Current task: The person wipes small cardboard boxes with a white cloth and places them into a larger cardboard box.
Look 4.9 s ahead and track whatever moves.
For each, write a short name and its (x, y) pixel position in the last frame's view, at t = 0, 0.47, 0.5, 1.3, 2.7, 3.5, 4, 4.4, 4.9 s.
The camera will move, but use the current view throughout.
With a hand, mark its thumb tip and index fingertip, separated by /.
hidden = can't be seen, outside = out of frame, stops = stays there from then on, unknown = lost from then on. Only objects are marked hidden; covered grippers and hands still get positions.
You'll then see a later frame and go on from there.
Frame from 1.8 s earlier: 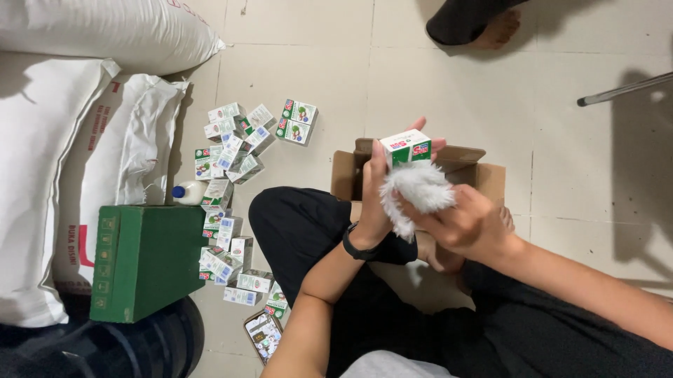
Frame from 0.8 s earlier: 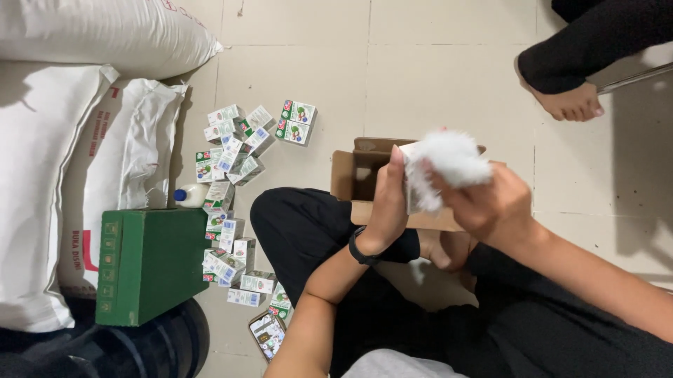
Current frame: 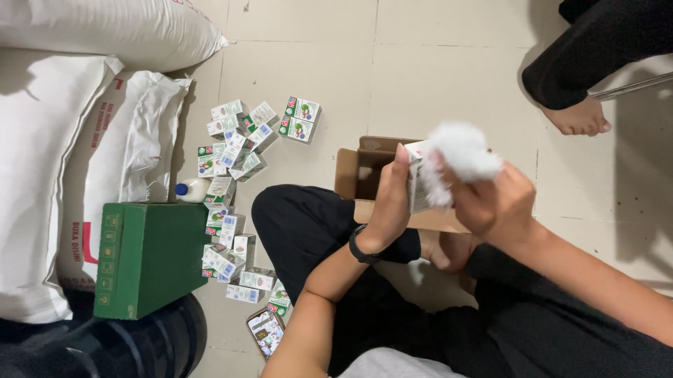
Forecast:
small green and white carton: (419, 171) (414, 170) (412, 166) (413, 168) (410, 155) (399, 151) (406, 152) (404, 155) (411, 155)
fluffy white cloth: (457, 158) (454, 155) (448, 160) (457, 152) (414, 202) (417, 193) (412, 200) (407, 211) (414, 203)
left hand: (399, 143)/(443, 136) (387, 148)/(428, 142) (386, 145)/(429, 136) (388, 143)/(439, 143) (375, 137)/(424, 117) (362, 138)/(409, 112) (367, 140)/(414, 113) (363, 140)/(410, 113) (369, 143)/(419, 117)
right hand: (441, 187)/(427, 177) (426, 193)/(412, 189) (426, 191)/(414, 188) (445, 174)/(438, 172) (409, 213)/(399, 209) (425, 209)/(404, 198) (411, 224)/(395, 204) (410, 220)/(395, 217) (422, 222)/(401, 208)

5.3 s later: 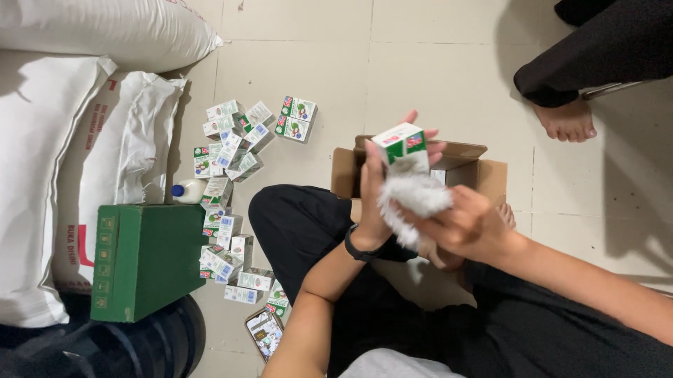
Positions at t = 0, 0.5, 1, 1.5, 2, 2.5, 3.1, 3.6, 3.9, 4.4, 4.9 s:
fluffy white cloth: (412, 201) (424, 185) (430, 176) (434, 169) (433, 166) (432, 164) (420, 189) (421, 185) (447, 151) (439, 159) (423, 180)
left hand: (361, 141)/(409, 112) (374, 142)/(418, 117) (373, 142)/(416, 116) (364, 142)/(405, 112) (361, 141)/(396, 112) (367, 136)/(406, 115) (372, 138)/(419, 116) (380, 138)/(426, 117) (386, 141)/(428, 129) (375, 136)/(420, 130) (369, 134)/(415, 127)
right hand: (410, 208)/(400, 207) (428, 204)/(409, 195) (431, 196)/(412, 186) (426, 187)/(411, 178) (423, 183)/(414, 182) (426, 183)/(417, 185) (418, 202)/(411, 199) (427, 200)/(412, 194) (440, 173)/(424, 160) (426, 181)/(426, 178) (410, 193)/(408, 196)

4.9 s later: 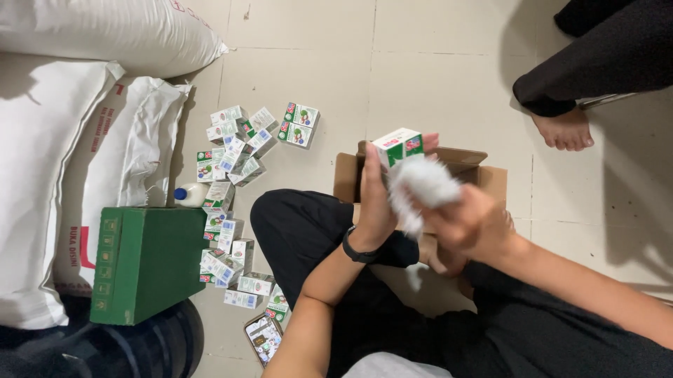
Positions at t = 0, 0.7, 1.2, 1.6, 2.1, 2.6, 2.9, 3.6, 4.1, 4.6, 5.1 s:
small green and white carton: (399, 153) (406, 154) (400, 155) (416, 149) (399, 162) (397, 151) (404, 151) (414, 170) (411, 175) stops
fluffy white cloth: (422, 187) (435, 170) (432, 169) (430, 176) (434, 163) (417, 183) (418, 188) (452, 175) (451, 184) (451, 185) (451, 197)
left hand: (369, 142)/(413, 136) (385, 146)/(434, 141) (376, 147)/(430, 136) (386, 145)/(432, 140) (373, 147)/(419, 136) (358, 142)/(414, 131) (367, 143)/(422, 134) (406, 180)/(426, 143) (395, 188)/(427, 146) (400, 188)/(428, 150) (401, 192)/(429, 153)
right hand: (410, 199)/(407, 203) (424, 185)/(423, 185) (418, 183)/(417, 187) (409, 206)/(406, 205) (420, 188)/(418, 191) (421, 203)/(420, 205) (426, 202)/(415, 203) (467, 195)/(467, 204) (458, 206)/(459, 212) (462, 209)/(461, 215) (454, 208)/(462, 220)

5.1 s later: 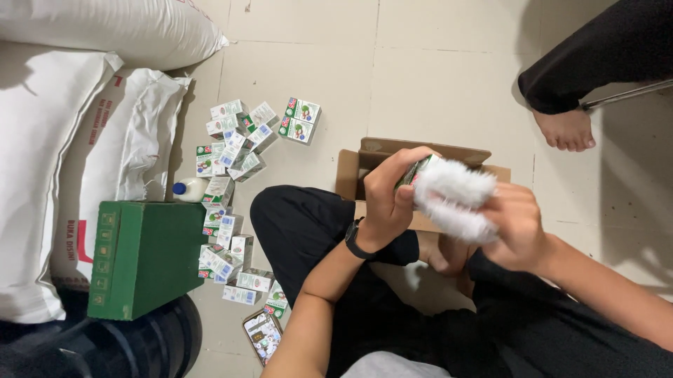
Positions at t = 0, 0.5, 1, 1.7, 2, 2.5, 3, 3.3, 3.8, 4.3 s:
small green and white carton: (417, 174) (423, 186) (425, 173) (425, 174) (423, 191) (425, 174) (421, 188) (425, 172) (429, 186) (419, 183)
fluffy white cloth: (454, 196) (464, 174) (448, 206) (449, 209) (464, 181) (453, 205) (459, 186) (452, 202) (469, 168) (461, 189)
right hand: (457, 208)/(465, 220) (477, 197)/(475, 212) (452, 222)/(448, 220) (452, 230)/(451, 225) (466, 207)/(467, 207) (459, 239)/(443, 218) (460, 214)/(452, 210) (449, 221)/(435, 212) (480, 197)/(481, 211) (463, 209)/(462, 209)

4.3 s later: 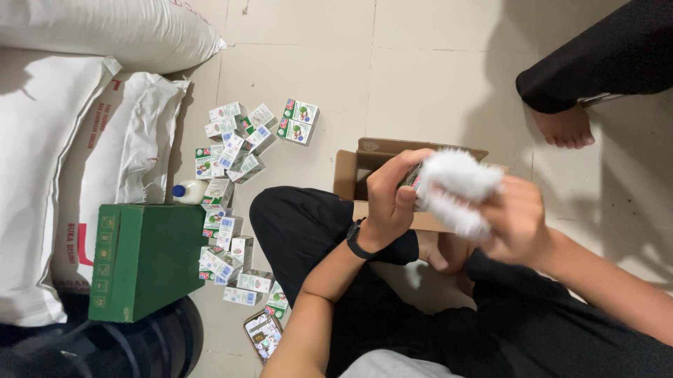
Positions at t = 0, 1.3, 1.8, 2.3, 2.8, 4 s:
small green and white carton: (415, 181) (413, 181) (428, 185) (414, 176) (427, 188) (421, 175)
fluffy white cloth: (459, 187) (456, 192) (467, 159) (454, 183) (461, 166) (469, 151)
left hand: (405, 193)/(437, 153) (406, 193)/(438, 155) (412, 192)/(434, 155) (418, 178)/(439, 146) (417, 172)/(437, 146) (414, 141)/(433, 142)
right hand: (461, 207)/(460, 207) (462, 215)/(457, 211) (475, 185)/(472, 193) (454, 198)/(455, 199) (470, 191)/(472, 202) (475, 176)/(482, 198)

